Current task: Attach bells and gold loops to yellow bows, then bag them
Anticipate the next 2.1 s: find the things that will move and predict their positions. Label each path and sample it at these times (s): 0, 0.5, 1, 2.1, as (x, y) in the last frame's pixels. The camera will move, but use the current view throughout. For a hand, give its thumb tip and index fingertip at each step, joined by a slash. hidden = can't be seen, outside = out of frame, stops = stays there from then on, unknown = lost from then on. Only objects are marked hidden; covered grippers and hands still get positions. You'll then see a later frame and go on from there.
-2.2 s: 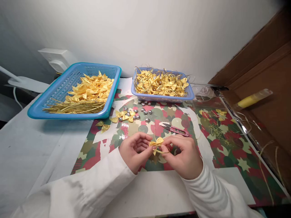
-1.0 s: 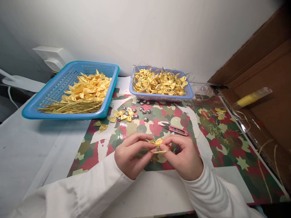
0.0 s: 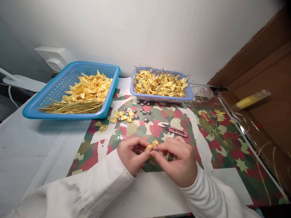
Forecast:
yellow bow with bell and gold loop: (152, 146) (153, 148) (150, 145) (153, 154)
left hand: (154, 149)/(151, 151) (153, 150)/(152, 154) (149, 146)/(149, 148) (153, 156)/(150, 157)
right hand: (156, 148)/(157, 152) (157, 145)/(157, 151) (177, 142)/(174, 150) (178, 151)/(173, 161)

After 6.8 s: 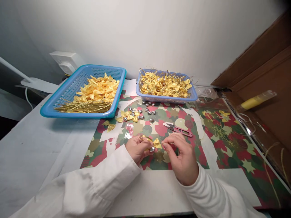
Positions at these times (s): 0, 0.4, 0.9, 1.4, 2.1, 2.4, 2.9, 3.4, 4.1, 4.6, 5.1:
right hand: (166, 143)/(164, 148) (163, 143)/(161, 147) (169, 143)/(163, 147) (161, 143)/(160, 147) (160, 146)/(159, 152) (165, 143)/(164, 142) (163, 144)/(156, 144) (175, 131)/(171, 135) (187, 125)/(185, 121) (164, 144)/(161, 144) (161, 141)/(160, 148)

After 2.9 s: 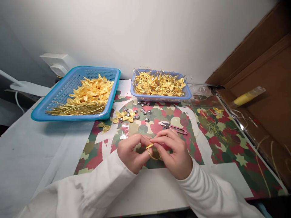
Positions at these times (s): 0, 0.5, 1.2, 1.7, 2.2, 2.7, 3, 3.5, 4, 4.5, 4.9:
yellow bow with bell and gold loop: (151, 147) (154, 145) (153, 146) (152, 143) (151, 143) (152, 143) (152, 144) (154, 143) stops
left hand: (154, 146)/(152, 150) (156, 145)/(148, 145) (155, 147)/(148, 147) (155, 145)/(150, 147) (156, 146)/(149, 147) (156, 142)/(151, 141) (155, 140)/(153, 141) (156, 142)/(153, 140) (153, 143)/(152, 142) (155, 146)/(153, 142) (154, 145)/(152, 142)
right hand: (157, 142)/(150, 143) (168, 130)/(165, 133) (181, 123)/(178, 119) (159, 142)/(157, 142) (156, 140)/(155, 147) (178, 142)/(174, 150) (175, 140)/(170, 146) (164, 148)/(167, 158) (165, 153)/(171, 161) stops

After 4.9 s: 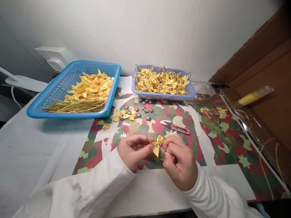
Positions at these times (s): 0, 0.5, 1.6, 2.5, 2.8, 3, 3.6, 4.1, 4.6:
left hand: (156, 146)/(154, 142) (155, 146)/(154, 142) (155, 143)/(151, 141) (153, 141)/(150, 143) (152, 144)/(150, 141) (150, 144)/(152, 144) (152, 141)/(149, 143) (151, 142)/(149, 145) (150, 143)/(151, 143)
right hand: (168, 154)/(175, 164) (167, 153)/(173, 163) (161, 149)/(159, 157) (161, 150)/(160, 158) (161, 151)/(158, 158) stops

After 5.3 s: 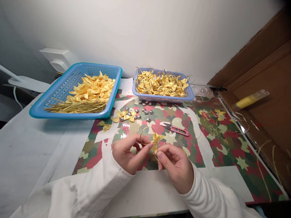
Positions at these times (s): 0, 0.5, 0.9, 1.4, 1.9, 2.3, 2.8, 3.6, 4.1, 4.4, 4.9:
yellow bow with bell and gold loop: (156, 141) (157, 142) (157, 144) (159, 144) (156, 141) (155, 142) (156, 147) (159, 148) (159, 149) (159, 148) (165, 159)
left hand: (150, 143)/(151, 148) (155, 143)/(152, 144) (157, 144)/(152, 147) (157, 146)/(152, 148) (155, 142)/(149, 143) (151, 143)/(150, 146) (153, 148)/(156, 149) (150, 151)/(153, 153) (156, 148)/(155, 154) (155, 145)/(155, 151) (155, 157)/(160, 163)
right hand: (158, 152)/(157, 160) (156, 149)/(155, 157) (156, 149)/(155, 157) (157, 149)/(154, 154) (158, 146)/(158, 143) (175, 144)/(172, 143) (159, 147)/(156, 149) (177, 138)/(175, 140) (177, 138)/(174, 140) (180, 137)/(177, 140) (178, 132)/(177, 136)

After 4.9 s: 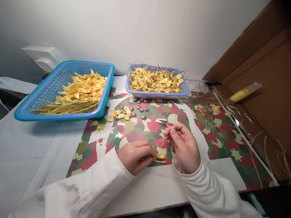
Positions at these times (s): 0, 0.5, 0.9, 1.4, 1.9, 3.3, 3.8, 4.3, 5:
yellow bow with bell and gold loop: (161, 156) (155, 150) (156, 151) (143, 145) (141, 151) hidden hidden hidden hidden
pink thread snips: (168, 125) (168, 125) (168, 125) (168, 125) (168, 125) (160, 145) stops
left hand: (150, 154)/(156, 160) (144, 146)/(151, 151) (152, 157)/(154, 160) (154, 148)/(151, 142) (150, 138)/(150, 144) (147, 142)/(154, 141) (146, 142)/(153, 142) (146, 142)/(154, 142) (146, 143)/(151, 145)
right hand: (172, 128)/(172, 132) (159, 141)/(158, 144) (158, 141)/(157, 144) (160, 147)/(157, 151) (161, 137)/(160, 140) (160, 139)/(161, 153) stops

